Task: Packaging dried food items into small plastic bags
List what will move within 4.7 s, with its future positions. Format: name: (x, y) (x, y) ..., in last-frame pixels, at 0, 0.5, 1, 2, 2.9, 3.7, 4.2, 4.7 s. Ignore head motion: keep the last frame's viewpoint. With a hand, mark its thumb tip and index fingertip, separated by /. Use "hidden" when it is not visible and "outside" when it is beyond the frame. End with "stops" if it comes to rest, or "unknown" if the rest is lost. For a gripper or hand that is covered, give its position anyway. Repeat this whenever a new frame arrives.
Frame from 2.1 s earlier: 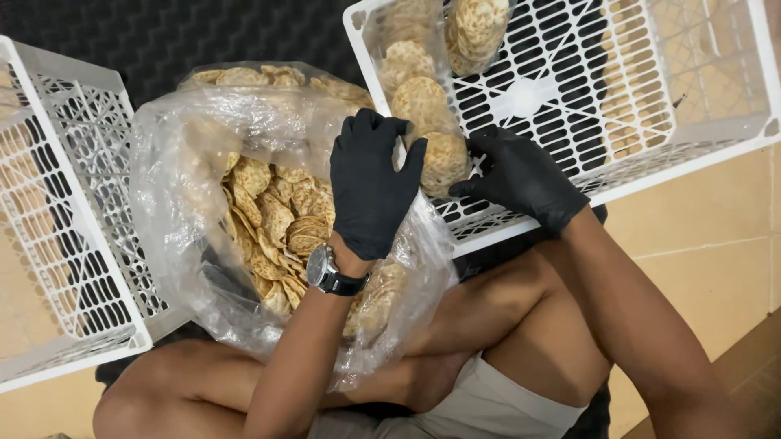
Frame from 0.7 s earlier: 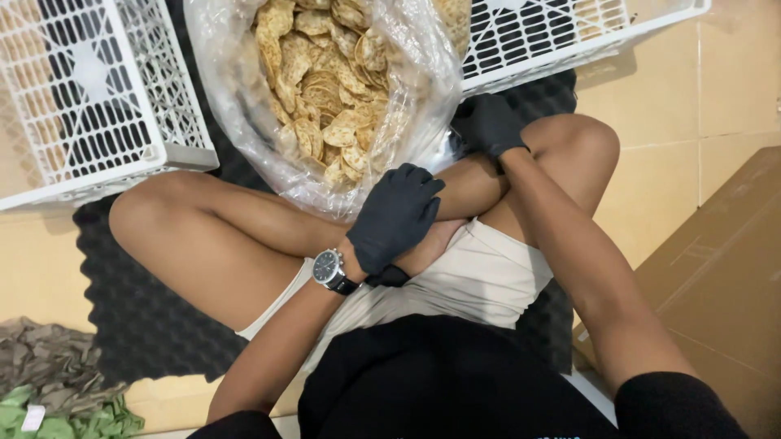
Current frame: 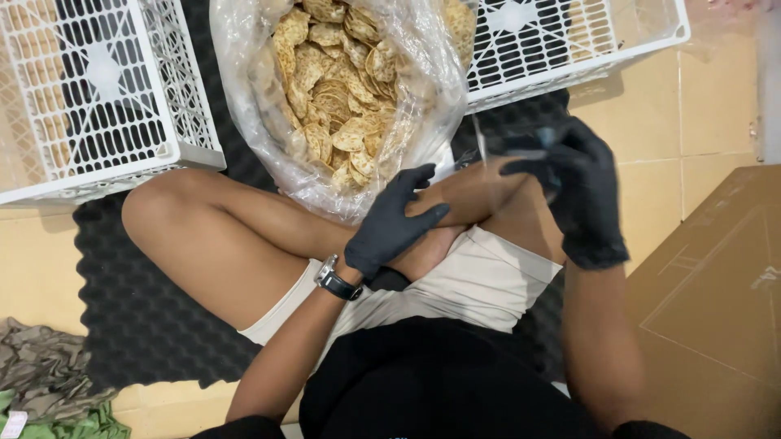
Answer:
small clear plastic bag: (510, 161) (471, 201) (441, 198) (448, 242) (439, 249) (445, 239) (413, 232) (335, 112)
left hand: (448, 208)/(436, 168) (405, 200)/(413, 168) (357, 198)/(357, 191) (433, 224)/(425, 240) (421, 217)/(428, 220) (410, 251)/(412, 225) (386, 217)/(387, 204) (335, 145)/(329, 154)
right hand: (527, 149)/(539, 143) (541, 179)/(538, 176) (526, 167)/(527, 155) (459, 217)/(468, 237) (461, 224)/(466, 244) (467, 200)/(465, 194) (459, 179)/(455, 164) (372, 193)/(396, 140)

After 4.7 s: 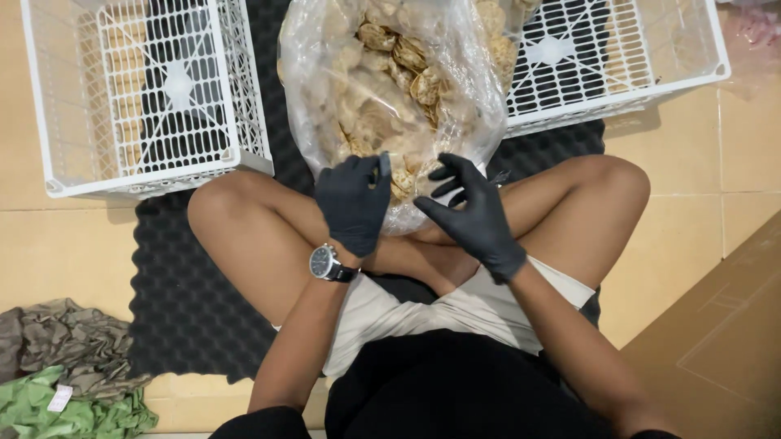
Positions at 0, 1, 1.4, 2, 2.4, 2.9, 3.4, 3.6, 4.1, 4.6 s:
small clear plastic bag: (388, 128) (396, 149) (374, 132) (368, 121) (363, 116) (362, 119) (389, 112) (392, 125) (400, 145) (401, 153)
round tan chip: hidden hidden hidden hidden hidden (348, 78) (432, 86) (456, 153) (444, 191) (438, 188)
left hand: (385, 158)/(378, 166) (379, 170)/(376, 156) (374, 168)/(369, 167) (382, 163)/(379, 155) (382, 159)/(381, 148) (380, 165)/(386, 151) (392, 155)/(391, 152) (402, 158)/(400, 153) (413, 170)/(409, 169) (430, 194)/(425, 184)
right hand: (415, 204)/(441, 156) (415, 173)/(420, 168) (394, 162)/(410, 145) (407, 92)/(388, 65) (372, 73)/(348, 58) (338, 72)/(332, 74) (442, 94)/(452, 69) (472, 159)/(486, 155) (460, 186)/(463, 196) (448, 193)/(452, 196)

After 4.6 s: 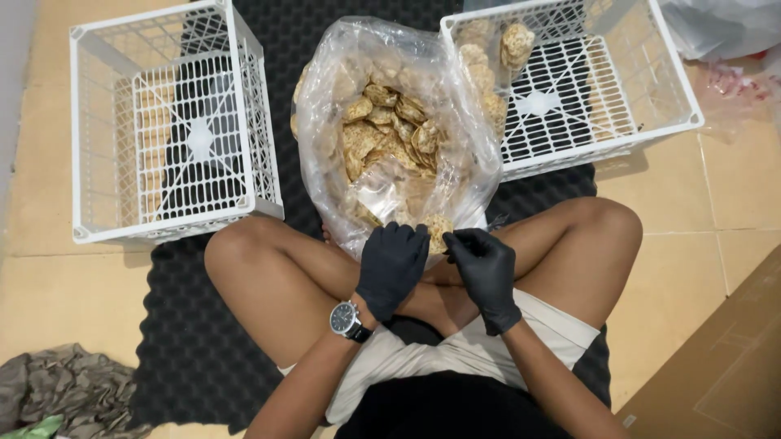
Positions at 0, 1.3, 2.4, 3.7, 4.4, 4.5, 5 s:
small clear plastic bag: (400, 200) (399, 192) (418, 222) (414, 244) stops
round tan chip: (436, 232) (417, 211) (426, 223) (411, 212) stops
left hand: (428, 237)/(423, 228) (415, 230)/(418, 227) (369, 227)/(404, 240) (367, 194)/(412, 183) (397, 198)/(419, 189) stops
right hand: (445, 236)/(449, 239) (433, 250)/(433, 247) (441, 232)/(443, 233) (432, 285)/(426, 281) (442, 277)/(409, 265) (443, 280)/(427, 270) (440, 277)/(423, 259)

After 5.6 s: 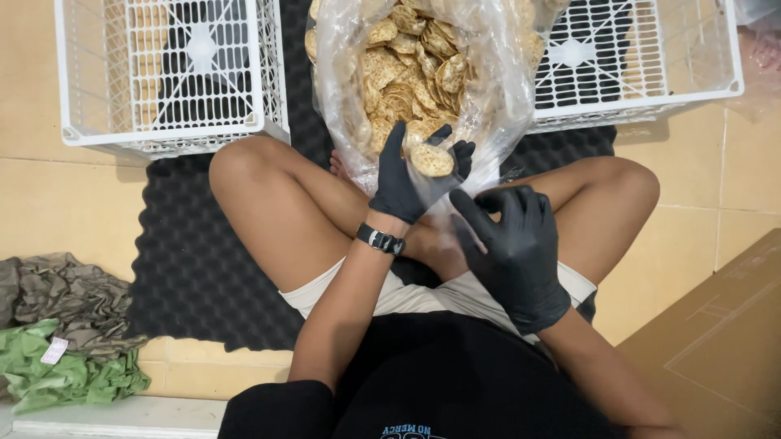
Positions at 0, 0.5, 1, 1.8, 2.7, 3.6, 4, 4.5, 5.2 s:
small clear plastic bag: (437, 189) (445, 186) (446, 191) (443, 184) (412, 107) (411, 118) (416, 121) (414, 126) (418, 127)
round tan chip: (431, 160) (436, 164) (437, 159) (437, 160) (399, 89) (400, 93) stops
left hand: (402, 127)/(449, 128) (434, 136)/(454, 136) (427, 130)/(455, 130) (436, 130)/(468, 141) (383, 67)/(411, 67) (382, 73)/(411, 73) (384, 73)/(414, 73) stops
right hand: (463, 212)/(455, 188) (466, 186)/(462, 179) (459, 193)/(471, 166) (468, 187)/(452, 180) (449, 118)/(444, 100) (449, 83)/(444, 84) (465, 78)/(445, 66) (439, 78)/(438, 69) (470, 77)/(454, 48)

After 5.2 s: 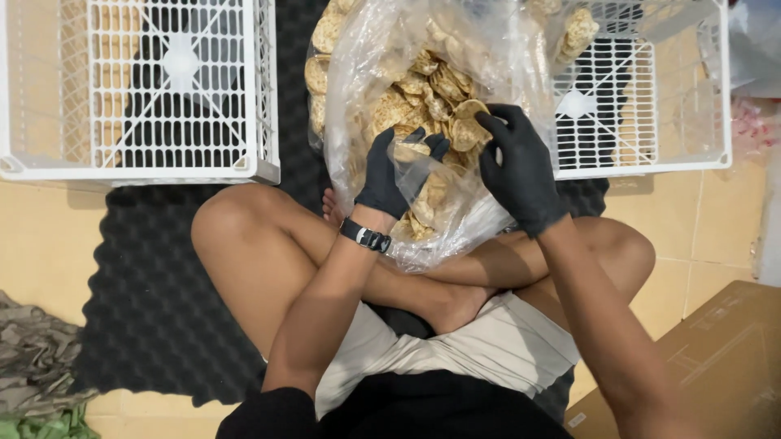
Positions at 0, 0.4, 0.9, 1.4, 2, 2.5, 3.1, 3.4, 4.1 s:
small clear plastic bag: (425, 183) (424, 188) (421, 193) (425, 197) (436, 206) (430, 214) (438, 209) (436, 210) (437, 219)
round tan chip: (411, 151) (413, 155) (411, 157) (417, 161) (425, 170) (426, 168) (433, 170) (432, 171) (437, 180)
round tan chip: (471, 118) (509, 180) (445, 235) (426, 207) (431, 186) (429, 191) (435, 190) stops
left hand: (393, 129)/(425, 132) (395, 131)/(431, 135) (385, 128)/(424, 134) (387, 137)/(435, 129) (397, 146)/(445, 132) (396, 156)/(447, 136) (420, 147)/(459, 147) (422, 148)/(463, 146) (429, 154)/(460, 154)
right hand: (491, 150)/(477, 118) (520, 192)/(530, 184) (465, 251)/(457, 245) (436, 220)/(455, 200) (473, 221)/(454, 202) (467, 247)/(441, 237) (459, 243)/(497, 211) (449, 247)/(500, 231) (462, 246)/(460, 248)

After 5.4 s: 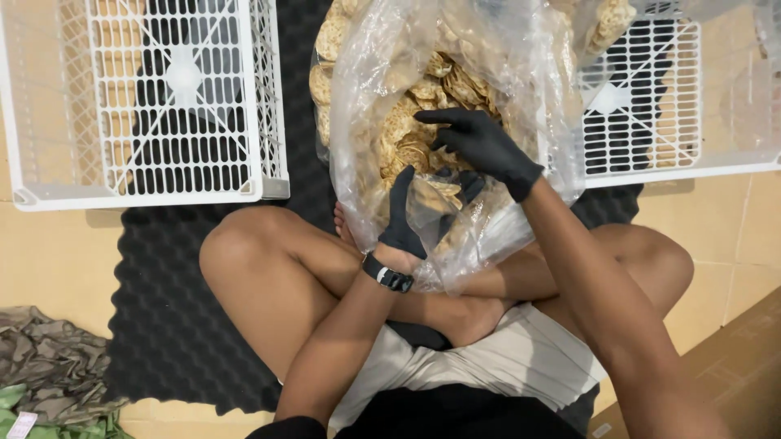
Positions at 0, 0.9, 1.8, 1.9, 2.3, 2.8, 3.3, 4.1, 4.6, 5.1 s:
small clear plastic bag: (437, 226) (443, 228) (441, 239) (440, 238) (444, 242) (458, 240) (467, 242) (455, 244) (462, 252) (453, 248)
round tan chip: (437, 187) (436, 188) (424, 182) (427, 183) (434, 184) (448, 192) (454, 192) (449, 191) (460, 198) (448, 192)
round tan chip: (433, 200) (434, 200) (432, 201) (434, 201) (442, 207) (454, 212) (460, 208) (452, 206) (463, 211) (452, 205)
round tan chip: hidden (534, 192) (461, 279) (457, 276) (449, 255) (465, 243) (474, 243) (445, 224) (457, 224) (444, 221)
left hand: (416, 152)/(447, 173) (411, 162)/(455, 162) (393, 162)/(436, 157) (395, 161)/(439, 156) (414, 157)/(458, 147) (427, 165)/(468, 160) (439, 170)/(472, 166) (431, 164)/(473, 165) (451, 171)/(498, 173) (442, 166)/(473, 165)
right hand: (442, 130)/(418, 115) (542, 221)/(562, 211) (473, 365)/(471, 297) (457, 362)/(458, 288) (442, 337)/(443, 304) (444, 315)/(456, 320) (441, 291)/(449, 282) (460, 326)/(454, 310) (496, 301)/(482, 289) (484, 320)/(478, 300)

